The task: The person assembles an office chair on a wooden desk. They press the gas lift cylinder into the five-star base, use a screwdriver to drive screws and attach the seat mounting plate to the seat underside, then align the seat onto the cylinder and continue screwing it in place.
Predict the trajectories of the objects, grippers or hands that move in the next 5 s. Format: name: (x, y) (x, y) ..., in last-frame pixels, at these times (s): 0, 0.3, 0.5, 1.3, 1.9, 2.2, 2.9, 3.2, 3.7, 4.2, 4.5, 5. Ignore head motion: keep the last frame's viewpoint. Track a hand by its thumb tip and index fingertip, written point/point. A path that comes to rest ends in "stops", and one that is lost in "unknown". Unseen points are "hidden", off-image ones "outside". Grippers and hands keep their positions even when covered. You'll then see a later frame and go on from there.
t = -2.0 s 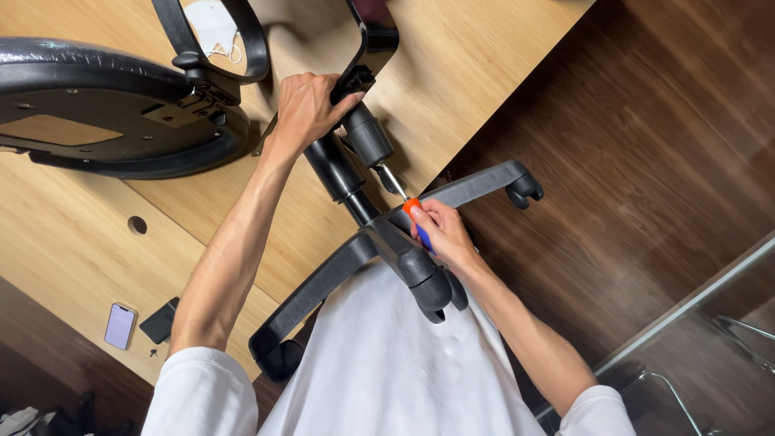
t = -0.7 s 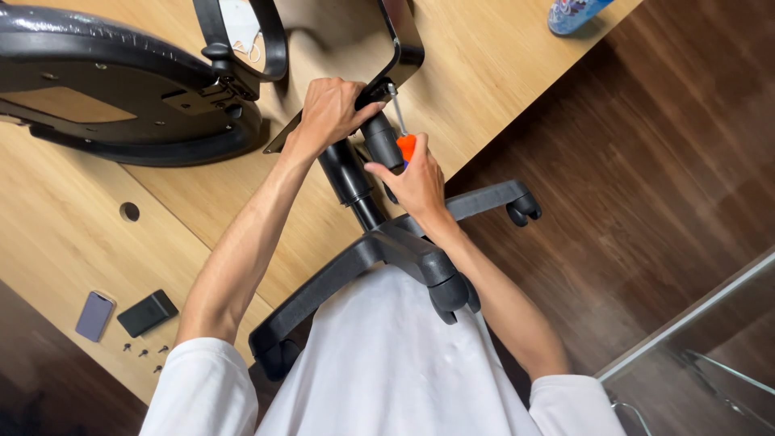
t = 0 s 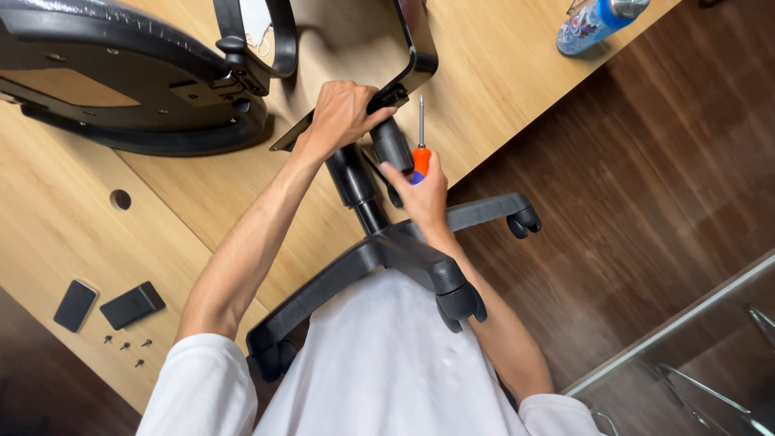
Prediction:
orange and blue screwdriver: (421, 156) (428, 159) (426, 162) (435, 159) (437, 159) (449, 155) (444, 151) (434, 156) (435, 151) (430, 154) (432, 156) (448, 205)
left hand: (394, 110)/(372, 104) (396, 112)/(375, 104) (398, 109)/(376, 100) (404, 108)/(378, 100) (408, 112)/(382, 103) (410, 108)/(382, 103) (410, 108)/(381, 103) (407, 107)/(380, 100) (403, 109)/(379, 99) stops
right hand: (389, 163)/(407, 159) (399, 158)/(410, 161) (417, 149)/(400, 155) (408, 157)/(415, 164) (416, 157)/(416, 164) (429, 155)/(431, 165) (404, 154)/(424, 148) (424, 144)/(413, 154) (396, 160)/(418, 156) (395, 162)/(418, 160) (411, 151)/(410, 160) (444, 211)/(452, 210)

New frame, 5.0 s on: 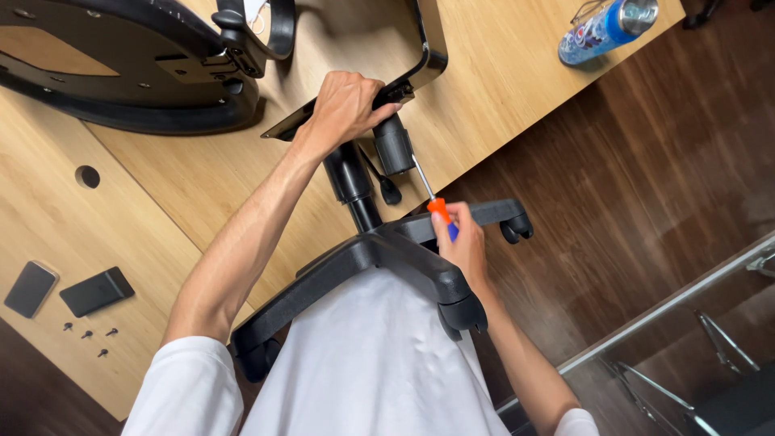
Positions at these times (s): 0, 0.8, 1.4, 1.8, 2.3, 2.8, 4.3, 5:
orange and blue screwdriver: (437, 207) (425, 223) (420, 221) (423, 221) (471, 205) (486, 50) (488, 23) (492, 19)
black wheeled chair base with cylinder, mounting plate and backrest: (363, 213) (367, 213) (367, 210) (366, 211) (366, 205) (384, 199) (392, 196) (398, 189)
left hand: (397, 109)/(375, 95) (399, 106)/(374, 99) (400, 105)/(377, 96) (400, 103)/(378, 93) (397, 100)/(371, 91) (384, 81)/(387, 86) (348, 108)/(339, 118) unknown
right hand: (434, 213)/(441, 213) (420, 232)/(429, 227) (422, 222)/(411, 226) (427, 218)/(414, 234) (464, 212)/(463, 215) (467, 54)/(484, 58) (460, 26)/(481, 25) (461, 19)/(482, 21)

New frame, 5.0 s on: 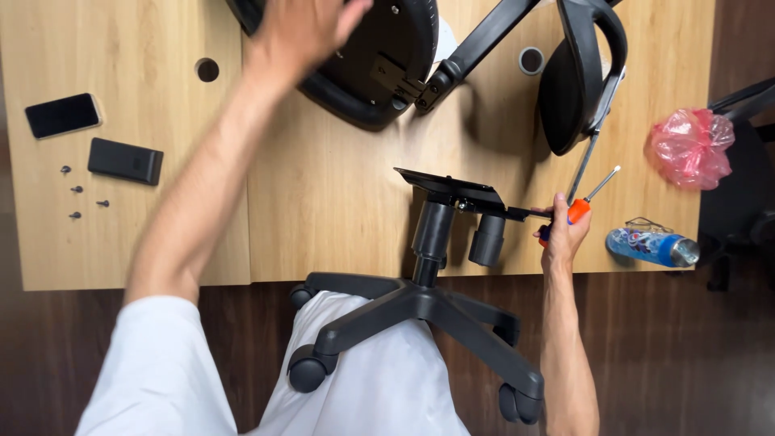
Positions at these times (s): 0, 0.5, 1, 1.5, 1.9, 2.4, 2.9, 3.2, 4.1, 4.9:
orange and blue screwdriver: (579, 210) (583, 202) (586, 202) (589, 200) (577, 189) (581, 184) (677, 163) (745, 111) outside outside
black wheeled chair base with cylinder, mounting plate and backrest: (425, 269) (431, 266) (436, 265) (435, 266) (420, 271) (409, 280) (434, 291) (457, 291) (421, 219) (417, 219)
right hand: (561, 194)/(568, 202) (566, 186)/(571, 194) (569, 187)/(574, 195) (572, 188)/(574, 191) (556, 181)/(560, 186) (558, 175)/(565, 183) (644, 149)/(649, 155) (700, 100)/(716, 131) outside outside

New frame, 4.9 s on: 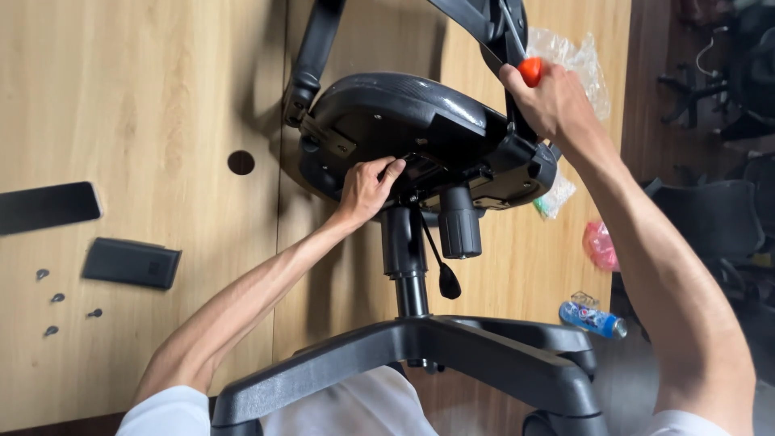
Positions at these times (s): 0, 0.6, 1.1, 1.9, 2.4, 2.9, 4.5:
orange and blue screwdriver: (530, 70) (541, 83) (521, 76) (512, 73) (520, 65) (486, 140) (206, 283)
black wheeled chair base with cylinder, mounting plate and backrest: (412, 294) (401, 297) (412, 304) (411, 274) (422, 250) (398, 234) (398, 234)
small black screw: (94, 314) (94, 314) (94, 314) (94, 314) (94, 314) (94, 314) (27, 240)
left hand: (403, 162)/(395, 162) (407, 161)/(401, 161) (406, 171)/(391, 188) (391, 174)/(390, 170) (335, 223)/(331, 214) (189, 294)/(181, 278) (74, 207)/(88, 206)
right hand: (509, 68)/(528, 98) (522, 78)/(539, 108) (500, 80)/(527, 94) (491, 77)/(529, 60) (506, 71)/(533, 73) (472, 158)/(497, 141) (202, 299)/(219, 281)

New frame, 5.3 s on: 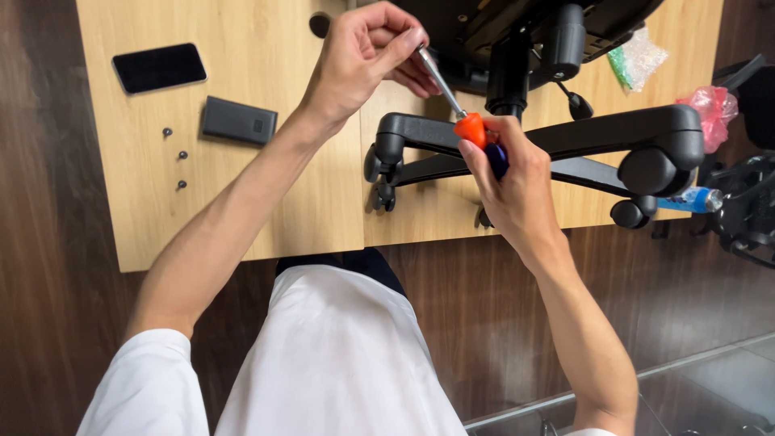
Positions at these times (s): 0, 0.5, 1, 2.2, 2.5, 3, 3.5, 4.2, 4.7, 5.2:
orange and blue screwdriver: (470, 127) outside (676, 117) (645, 131) (649, 134) (638, 139) (613, 105) (605, 97) (587, 99) (591, 86)
black wheeled chair base with cylinder, mounting plate and backrest: (505, 115) (533, 136) (577, 170) (577, 170) (577, 170) (547, 154) (562, 113) (555, 109) (560, 110) (574, 105)
black chair seat with armrests: (527, 27) (508, 30) (491, 32) (491, 32) (491, 32) (491, 32) outside outside outside outside
small black screw: (420, 46) hidden hidden (714, 57) (717, 61) (672, 80) (620, 44) (611, 36) (597, 30) (605, 15)
right hand: (465, 143)/(481, 126) outside (671, 123)/(680, 101) (656, 106)/(703, 76) (669, 105)/(706, 77) (648, 113)/(678, 79) (612, 85)/(622, 52) (605, 75)/(608, 45) (593, 69)/(592, 41) (601, 52)/(595, 27)

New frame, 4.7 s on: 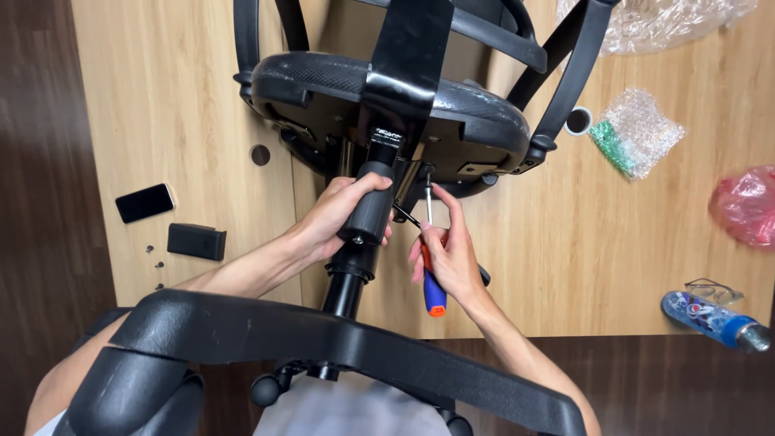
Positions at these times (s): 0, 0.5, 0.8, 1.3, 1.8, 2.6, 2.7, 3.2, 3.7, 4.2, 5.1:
orange and blue screwdriver: (431, 252) (433, 238) (433, 225) (429, 219) (426, 223) (422, 220) (421, 221) (427, 210) (427, 219) (431, 220) (437, 228)
black wheeled chair base with cylinder, mounting plate and backrest: (343, 294) (343, 295) (343, 289) (345, 285) (345, 288) (350, 284) (349, 286) (350, 281) (354, 286) (367, 279) (375, 280)
small black screw: (427, 178) (429, 163) (429, 151) (424, 146) (432, 150) (428, 145) (428, 147) (427, 143) (427, 152) (428, 157) (434, 162)
left hand: (384, 179)/(388, 201) (380, 170)/(388, 194) (380, 164)/(388, 188) (375, 160)/(383, 182) (383, 163)/(390, 186) (379, 156)/(388, 178) (380, 156)/(387, 180) (380, 152)/(389, 176) (379, 163)/(388, 184) (381, 182)/(388, 193) (387, 185)/(392, 192)
right hand: (426, 222)/(432, 186) (428, 204)/(433, 171) (428, 187)/(428, 180) (422, 190)/(426, 192) (429, 192)/(427, 188) (416, 195)/(421, 190) (419, 195)/(420, 189) (417, 203)/(424, 193) (432, 206)/(419, 208) (426, 209)/(425, 214) (433, 219)/(429, 219)

